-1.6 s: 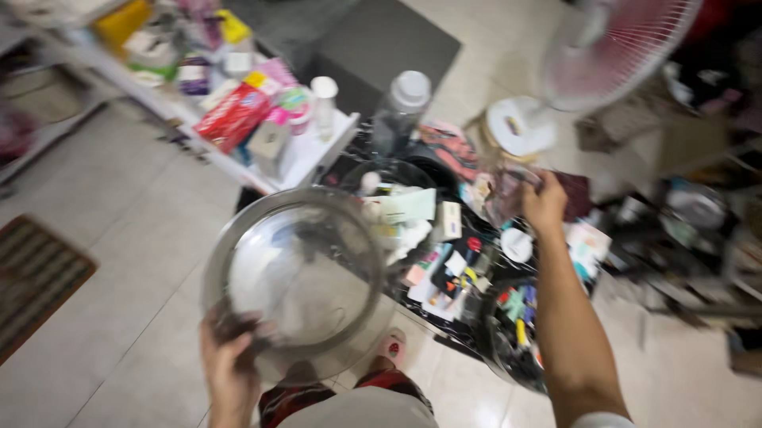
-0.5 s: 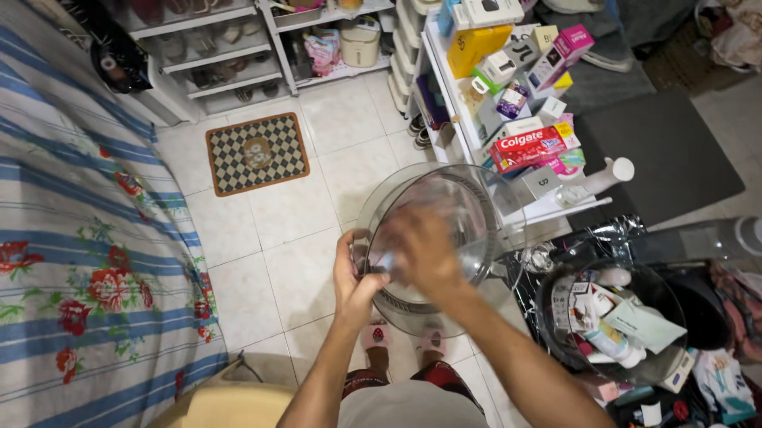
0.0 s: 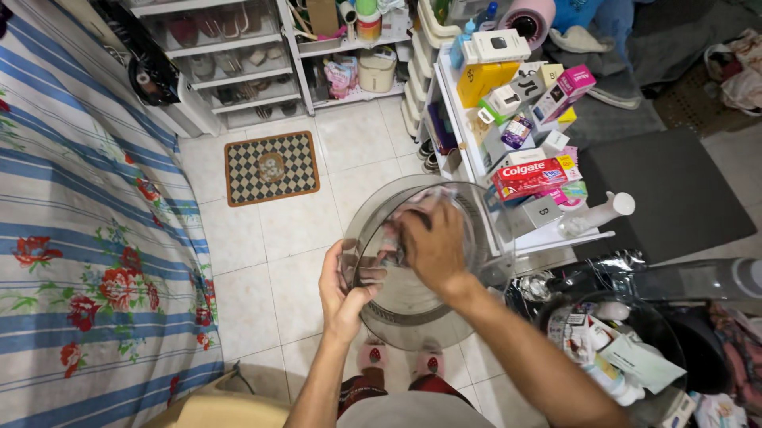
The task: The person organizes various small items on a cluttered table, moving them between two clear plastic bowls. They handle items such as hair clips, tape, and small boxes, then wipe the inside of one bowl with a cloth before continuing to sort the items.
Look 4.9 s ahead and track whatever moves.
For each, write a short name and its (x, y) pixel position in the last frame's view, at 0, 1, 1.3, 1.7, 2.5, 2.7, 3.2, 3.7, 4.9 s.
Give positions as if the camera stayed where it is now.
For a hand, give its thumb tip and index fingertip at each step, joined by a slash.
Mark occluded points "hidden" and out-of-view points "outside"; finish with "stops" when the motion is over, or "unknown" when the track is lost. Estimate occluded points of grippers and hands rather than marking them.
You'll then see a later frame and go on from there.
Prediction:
clear smoky plastic bowl: (426, 259) (389, 220) (403, 227) (397, 216) (405, 217) (386, 207) (417, 220) (404, 215) (429, 205)
pale pink and grey cloth: (411, 224) (403, 247) (415, 279) (447, 230) (378, 196) (411, 217) (374, 204) (441, 180) (394, 274)
left hand: (368, 289)/(355, 242) (347, 265)/(317, 209) (367, 280)/(342, 219) (360, 268)/(325, 216) (350, 256)/(324, 208) (334, 252)/(305, 204) (360, 232)/(342, 183) (347, 218)/(327, 172) (384, 231)/(360, 180)
right hand: (400, 228)/(400, 210) (396, 260)/(403, 235) (426, 268)/(403, 258) (428, 277)/(434, 239) (375, 215)/(376, 186) (402, 220)/(411, 202) (379, 232)/(371, 223) (445, 206)/(440, 196) (393, 254)/(374, 238)

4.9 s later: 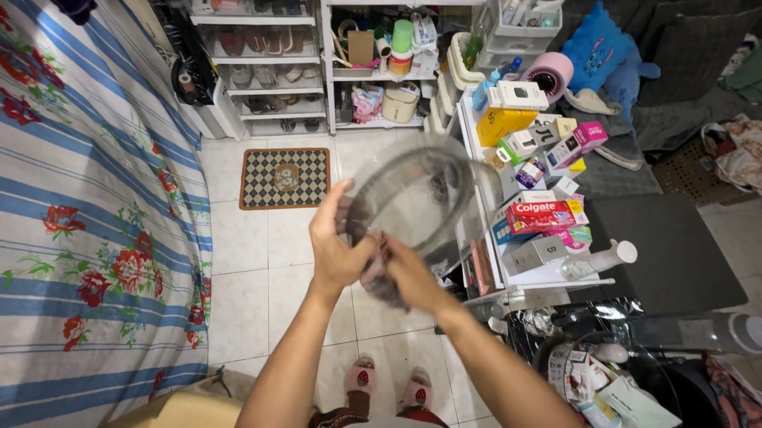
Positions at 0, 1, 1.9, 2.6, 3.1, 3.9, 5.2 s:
clear smoky plastic bowl: (414, 208) (387, 180) (366, 200) (381, 189) (362, 249) (397, 270) (401, 271)
pale pink and grey cloth: (381, 276) (360, 244) (381, 261) (376, 265) (389, 305) (406, 205) (514, 251)
left hand: (372, 232)/(350, 182) (368, 256)/(333, 218) (295, 228)/(280, 191) (341, 240)/(291, 202) (303, 216)/(297, 185) (385, 251)/(394, 272) (321, 267)/(321, 283)
right hand: (380, 256)/(363, 241) (372, 291)/(365, 259) (386, 287)/(378, 259) (384, 285)/(374, 261) (418, 321)/(405, 316) (406, 233)/(404, 223) (521, 264)/(522, 259)

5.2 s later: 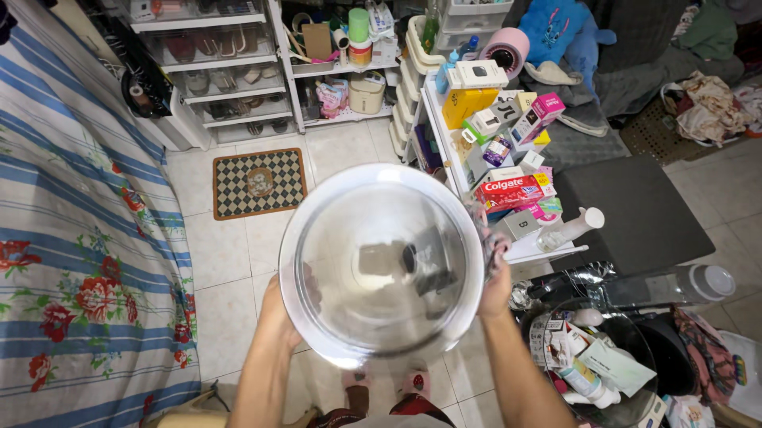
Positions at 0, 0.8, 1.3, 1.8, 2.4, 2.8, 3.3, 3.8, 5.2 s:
clear smoky plastic bowl: (381, 264) (366, 309) (388, 246) (353, 241) (340, 221) (353, 211) (366, 233) (385, 254) (382, 222)
pale pink and grey cloth: (489, 241) (396, 241) (389, 198) (421, 202) (408, 236) (306, 272) (332, 212) (446, 220) (476, 235)
left hand: (302, 262)/(302, 279) (325, 240)/(323, 267) (326, 220)/(336, 247) (261, 223)/(286, 245) (244, 213)/(269, 235) (258, 204)/(288, 222) (285, 210)/(311, 225) (316, 213)/(318, 247) (280, 251)/(315, 241)
right hand: (496, 254)/(497, 249) (423, 254)/(409, 261) (388, 227)/(381, 213) (409, 236)/(405, 207) (396, 261)/(390, 231) (309, 303)/(293, 265) (315, 248)/(320, 217) (413, 259)/(413, 233) (471, 227)/(470, 217)

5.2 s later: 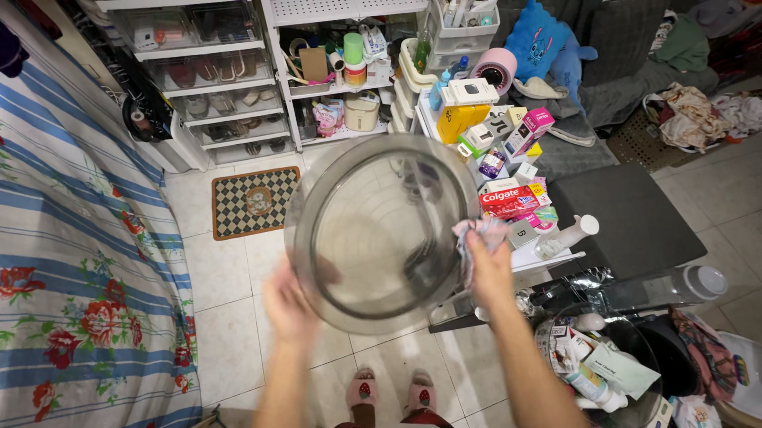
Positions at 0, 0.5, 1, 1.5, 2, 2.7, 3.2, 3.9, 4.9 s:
clear smoky plastic bowl: (381, 232) (382, 241) (385, 195) (372, 212) (370, 225) (426, 260) (494, 291) (603, 385) outside
pale pink and grey cloth: (476, 241) (474, 223) (417, 280) (413, 285) (418, 292) (418, 353) (467, 386) outside outside
left hand: (279, 266)/(314, 254) (293, 210)/(308, 213) (305, 241)/(324, 250) (357, 240)/(336, 264) (383, 266)/(350, 286) (408, 274)/(384, 294) (475, 310)/(436, 324) outside/(564, 427) (556, 358)/(576, 374)
right hand: (471, 233)/(470, 223) (468, 214)/(471, 203) (418, 272)/(411, 267) (413, 286)/(399, 280) (406, 275)/(400, 273) (400, 355)/(416, 342) (451, 373)/(455, 372) outside outside

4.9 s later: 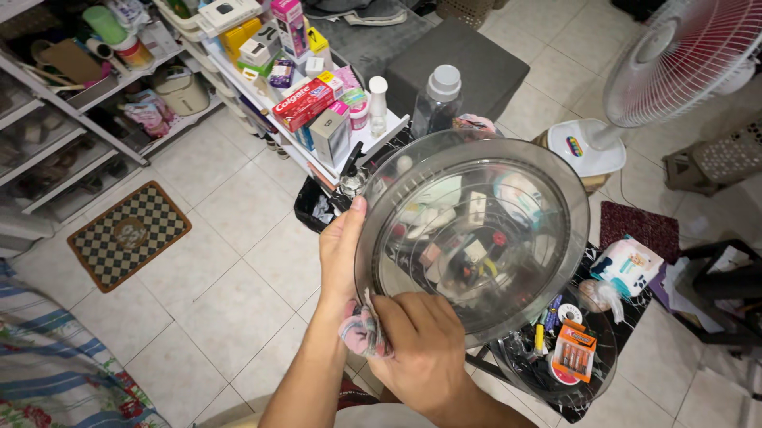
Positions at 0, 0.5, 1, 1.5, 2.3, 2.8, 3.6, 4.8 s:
clear smoky plastic bowl: (472, 235) (398, 196) (396, 200) (396, 195) (439, 235) (566, 330) (555, 335) (567, 337)
pale pink and grey cloth: (363, 333) (427, 306) (437, 297) (453, 302) (489, 351) outside outside (512, 205)
left hand: (356, 203)/(379, 210) (395, 275)/(349, 264) (402, 295)/(365, 276) (411, 284)/(370, 281) (449, 347)/(455, 333) (524, 406)/(526, 402) (518, 390)/(518, 388) (428, 274)/(425, 263)
right hand: (364, 333)/(376, 299) (403, 306)/(421, 256) (426, 289)/(428, 277) (435, 287)/(443, 277) (491, 326)/(490, 323) (580, 427)/(557, 420) outside (506, 212)/(515, 202)

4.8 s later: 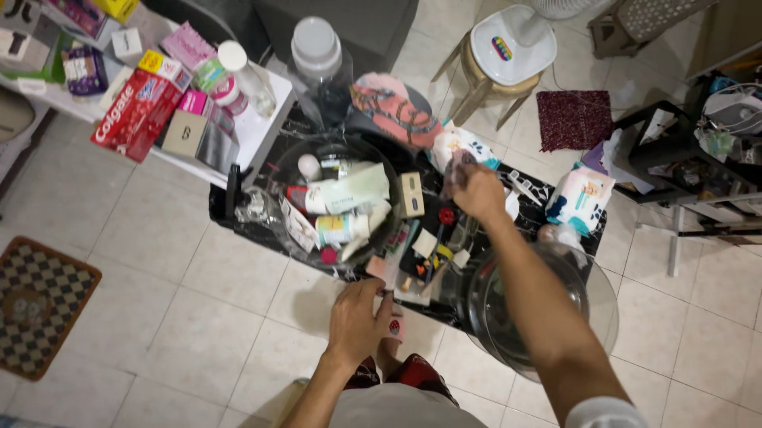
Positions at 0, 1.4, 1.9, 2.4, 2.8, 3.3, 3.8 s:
salmon pink patterned cloth: (396, 108) (488, 412) (486, 393) (506, 365) (469, 341) (438, 401) (409, 414)
thin blue pen: (432, 246) (432, 246) (427, 251) hidden hidden hidden (356, 345)
left hand: (387, 297)/(381, 286) (450, 395)/(431, 387) (428, 272)/(413, 274) (464, 279)/(460, 277) (465, 394)/(461, 383) (412, 378)/(411, 359) (315, 295)/(341, 309)
right hand: (454, 181)/(461, 166) (471, 415)/(458, 369) (488, 385)/(469, 353) (519, 327)/(485, 327) (465, 302)/(443, 297) (435, 354)/(418, 315) (411, 382)/(396, 354)

